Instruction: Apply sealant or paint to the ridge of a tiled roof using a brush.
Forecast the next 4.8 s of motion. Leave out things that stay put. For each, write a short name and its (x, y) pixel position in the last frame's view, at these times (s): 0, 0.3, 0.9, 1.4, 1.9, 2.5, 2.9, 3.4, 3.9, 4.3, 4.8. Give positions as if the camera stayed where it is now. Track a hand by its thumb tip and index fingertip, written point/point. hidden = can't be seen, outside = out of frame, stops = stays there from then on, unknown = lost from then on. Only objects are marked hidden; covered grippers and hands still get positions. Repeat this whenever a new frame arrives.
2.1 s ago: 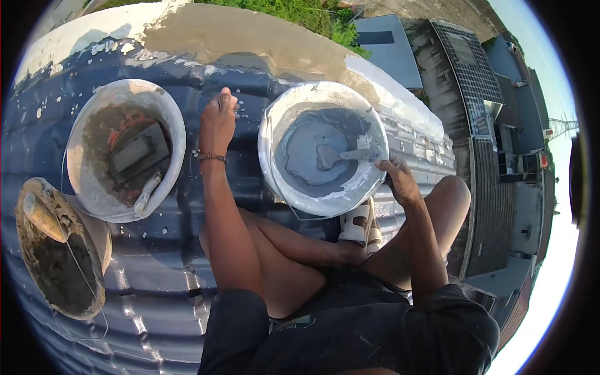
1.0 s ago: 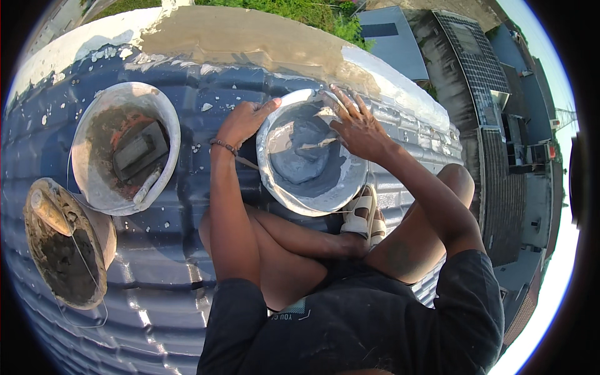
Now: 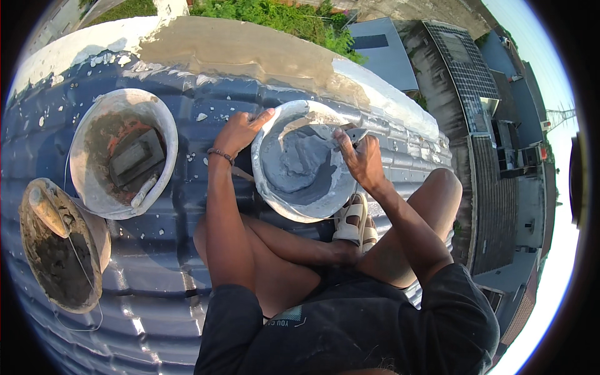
white bucket of grey sealant: (307, 161) (303, 161) (298, 165) (292, 169) (287, 172) (285, 173) (291, 169) (296, 165) (297, 164) (300, 162) (301, 160)
wide brush coated in grey sealant: (336, 141) (333, 146) (417, 92) (407, 113) (409, 103) (408, 92) (395, 92) (400, 92) (407, 106) (386, 76) (387, 90)
left hand: (273, 112)/(255, 134) (266, 111)/(257, 130) (258, 116)/(252, 132) (255, 122)/(246, 138) (247, 123)/(238, 139) (245, 123)/(235, 138) (253, 121)/(243, 138) (258, 122)/(250, 135) (258, 120)/(251, 134) (263, 119)/(256, 130) (264, 121)/(259, 134)
right hand: (339, 133)/(342, 136) (345, 126)/(336, 135) (424, 104)/(418, 100) (406, 112)/(404, 115) (416, 107)/(411, 106) (416, 101)/(410, 99) (392, 92)/(394, 95) (400, 86)/(401, 90) (408, 107)/(407, 108) (395, 83)/(389, 82) (387, 90)/(386, 92)

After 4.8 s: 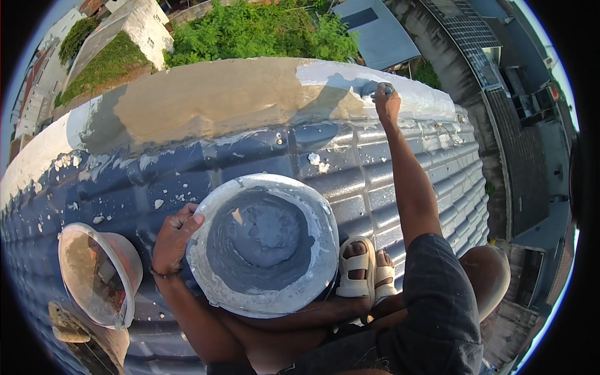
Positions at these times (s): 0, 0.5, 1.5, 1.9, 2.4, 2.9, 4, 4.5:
wide brush coated in grey sealant: (377, 89) (374, 89) (334, 40) (280, 43) (372, 73) (392, 109) outside (321, 319)
left hand: (201, 216)/(208, 223) (205, 212)/(211, 224) (211, 211)/(213, 220) (212, 212)/(215, 219) (214, 212)/(214, 220) (211, 210)/(211, 221) (200, 227)/(204, 228) (203, 225)/(204, 231)
right hand: (380, 84)/(380, 86) (374, 81)/(377, 82) (329, 29)/(335, 37) (298, 29)/(299, 33) (373, 61)/(379, 64) (413, 114)/(405, 108) unknown

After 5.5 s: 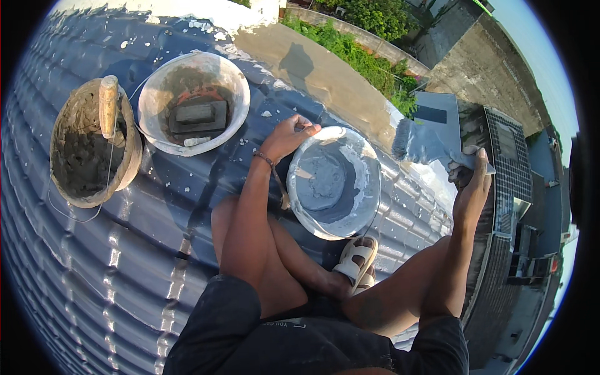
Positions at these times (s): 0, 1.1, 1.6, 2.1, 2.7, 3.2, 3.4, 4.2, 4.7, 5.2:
wide brush coated in grey sealant: (435, 150) (348, 200) stops
small white-handled brush: (197, 142) (197, 142) (194, 137) (186, 82) (191, 98) (196, 93) (197, 85) (303, 42) (290, 44) (335, 69)
left hand: (319, 128)/(309, 129) (332, 140)/(320, 138) (320, 145)/(317, 136) (321, 135)/(311, 138) (321, 141)/(307, 144) (323, 143)/(308, 147) stops
right hand: (480, 151)/(463, 151) (276, 98)/(278, 89) (193, 146)/(199, 135) (183, 102)/(191, 85) (183, 94)/(195, 87) (189, 98)/(201, 91) (191, 89)/(201, 89) (309, 41)/(306, 44) (287, 42)/(292, 46) (328, 64)/(339, 66)

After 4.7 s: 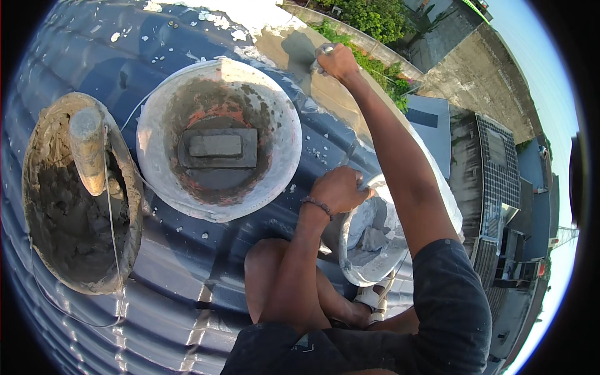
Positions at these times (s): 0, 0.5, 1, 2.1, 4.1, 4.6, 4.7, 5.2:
small white-handled brush: (323, 56) (369, 91) (383, 111) (330, 44) (388, 94) (346, 55) (320, 32) (378, 103)
right hand: (321, 53)/(324, 58) (363, 85)/(373, 88) (388, 106)/(384, 108) (329, 39)/(339, 44) (399, 89)/(392, 89) (341, 50)/(348, 54) (322, 27)/(320, 33) (388, 101)/(383, 104)

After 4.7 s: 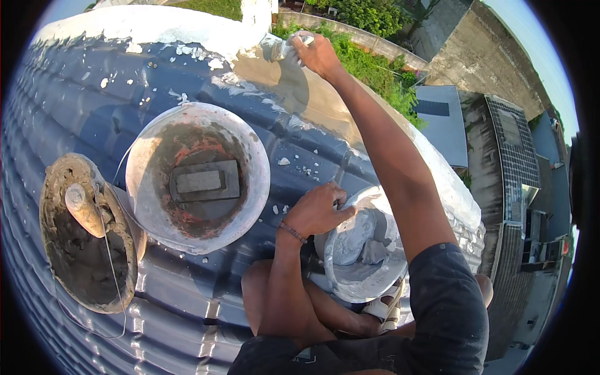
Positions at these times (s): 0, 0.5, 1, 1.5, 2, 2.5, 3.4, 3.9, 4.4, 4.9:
small white-handled brush: (292, 46) (367, 108) (357, 104) (423, 172) (383, 132) (336, 95) (299, 73) (407, 133) (297, 34) (414, 117)
left hand: (351, 211)/(334, 208) (358, 211)/(341, 209) (352, 213)/(332, 208) (349, 212)/(336, 206) (351, 212)/(332, 208) (353, 209)/(333, 208) (357, 209)/(339, 209) (361, 208)/(348, 205) (358, 209)/(342, 206) (359, 208)/(339, 209)
right hand: (291, 41)/(293, 47) (377, 104)/(373, 108) (369, 104)/(366, 105) (425, 167)/(426, 170) (394, 133)/(388, 134) (335, 93)/(340, 92) (303, 69)/(305, 72) (417, 120)/(414, 129) (300, 24)/(301, 32) (410, 88)/(413, 100)

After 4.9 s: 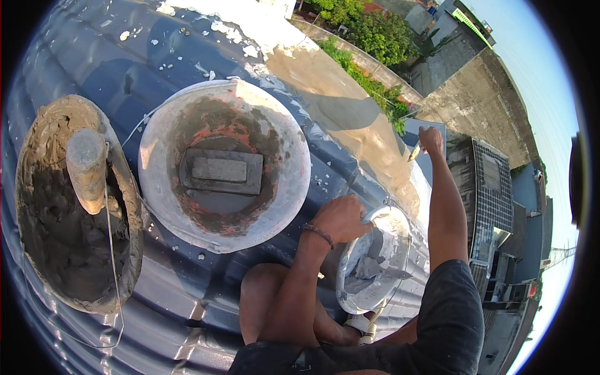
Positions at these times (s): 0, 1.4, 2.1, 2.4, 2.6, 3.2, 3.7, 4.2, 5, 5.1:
small white-handled brush: (417, 149) (397, 122) (399, 141) (413, 208) (427, 217) (426, 231) (398, 184) (410, 185) (353, 107) (358, 114)
right hand: (420, 123)/(419, 134) (413, 123)/(403, 126) (411, 139)/(403, 143) (421, 206)/(415, 207) (426, 213)/(425, 215) (430, 227)/(428, 229) (403, 184)/(403, 186) (409, 179)/(410, 183) (357, 110)/(359, 117) (364, 116)/(367, 123)

